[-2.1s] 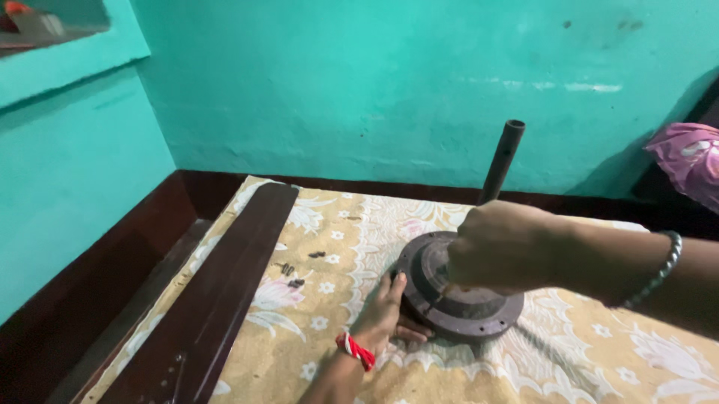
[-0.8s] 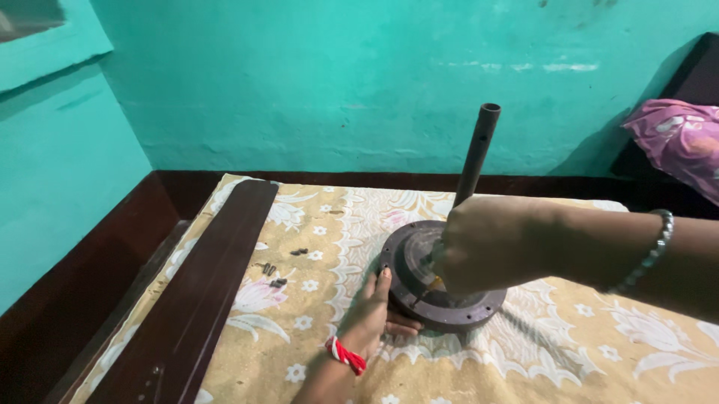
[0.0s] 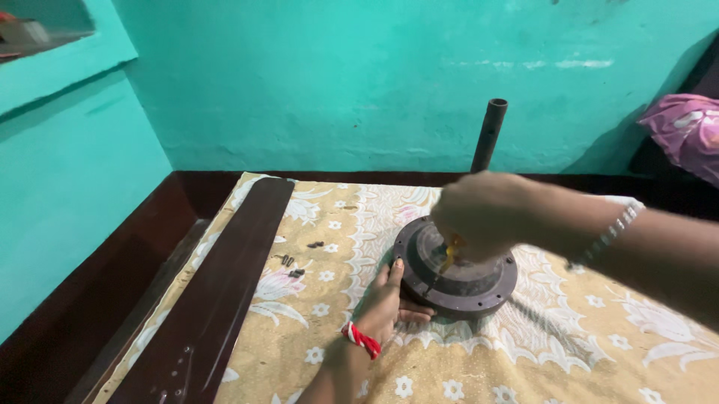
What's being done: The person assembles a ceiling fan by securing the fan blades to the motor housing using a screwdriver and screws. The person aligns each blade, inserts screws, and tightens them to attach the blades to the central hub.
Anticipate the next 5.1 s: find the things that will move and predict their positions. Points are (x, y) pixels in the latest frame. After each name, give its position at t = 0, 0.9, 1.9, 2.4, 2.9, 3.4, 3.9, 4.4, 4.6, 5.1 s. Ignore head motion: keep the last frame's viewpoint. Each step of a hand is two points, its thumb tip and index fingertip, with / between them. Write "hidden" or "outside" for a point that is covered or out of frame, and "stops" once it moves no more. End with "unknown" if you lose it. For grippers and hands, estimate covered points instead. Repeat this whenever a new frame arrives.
yellow-handled screwdriver: (452, 254) (327, 307) (305, 346) stops
fan motor housing with downrod: (456, 267) (445, 271) (445, 261) (446, 264) (440, 263) (443, 258) (447, 260) (440, 268) stops
dark brown fan blade: (216, 295) (216, 295) (216, 295) (216, 295) (216, 295) (216, 295) (216, 295) (216, 295) (216, 295) (194, 299)
left hand: (397, 262)/(403, 264) (275, 223)/(280, 220) (380, 256)/(378, 262) (370, 275)/(379, 261) (384, 259)/(381, 282) (383, 253)/(380, 278) (390, 258)/(387, 283) (313, 248)/(305, 246) (275, 264)/(259, 250) (248, 303)/(197, 264)
right hand: (464, 249)/(481, 247) (339, 321)/(333, 297) (492, 278)/(519, 253) (503, 275)/(492, 272) (497, 247)/(487, 263) (504, 243)/(488, 262) (502, 238)/(488, 256) (374, 308)/(367, 276) (318, 303)/(311, 268) (277, 290)/(278, 256)

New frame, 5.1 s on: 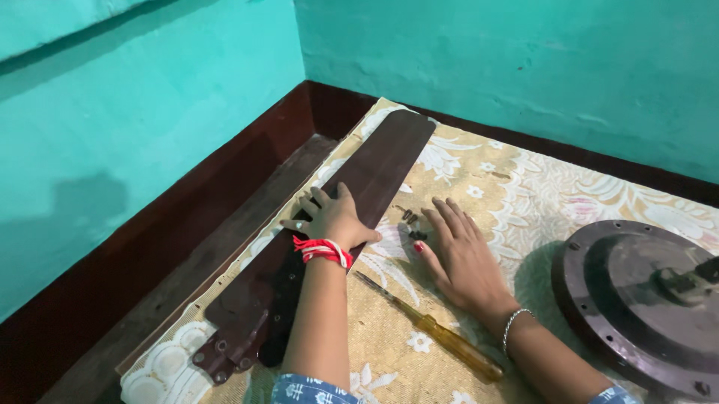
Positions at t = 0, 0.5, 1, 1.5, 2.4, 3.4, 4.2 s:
fan motor housing with downrod: (657, 303) (657, 303) (657, 303) (657, 303) (657, 303) (673, 301) (630, 274)
dark brown fan blade: (331, 221) (356, 194) (555, 116) outside outside outside outside
left hand: (378, 244)/(338, 184) (409, 217)/(361, 151) (519, 258)/(490, 91) (630, 380)/outside outside (608, 241)/(558, 227) (538, 229)/(535, 258)
right hand: (421, 246)/(430, 207) (426, 239)/(430, 210) (535, 128)/(525, 107) outside outside outside outside/(691, 293)

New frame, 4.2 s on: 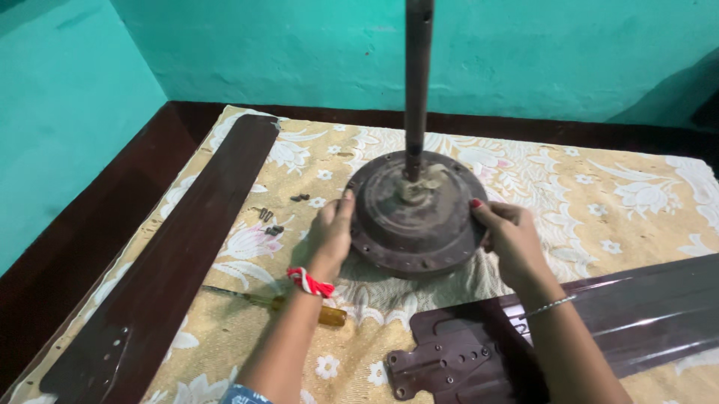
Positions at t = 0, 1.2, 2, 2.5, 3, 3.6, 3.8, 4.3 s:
dark brown fan blade: (584, 328) (595, 337) (617, 337) (669, 317) (652, 316) (642, 277) (629, 312) (603, 306)
left hand: (345, 194)/(357, 220) (463, 264)/(459, 254) (503, 293)/(482, 278) (441, 206)/(450, 208) (454, 225)/(451, 225) (439, 219)/(444, 213) (441, 225)/(444, 206) (503, 299)/(487, 258)
right hand: (477, 203)/(466, 213) (518, 354)/(508, 293) (539, 368)/(516, 291) (607, 332)/(536, 279) (575, 308)/(537, 266) (597, 201)/(600, 217) (555, 222)/(554, 238) (556, 226)/(565, 250)

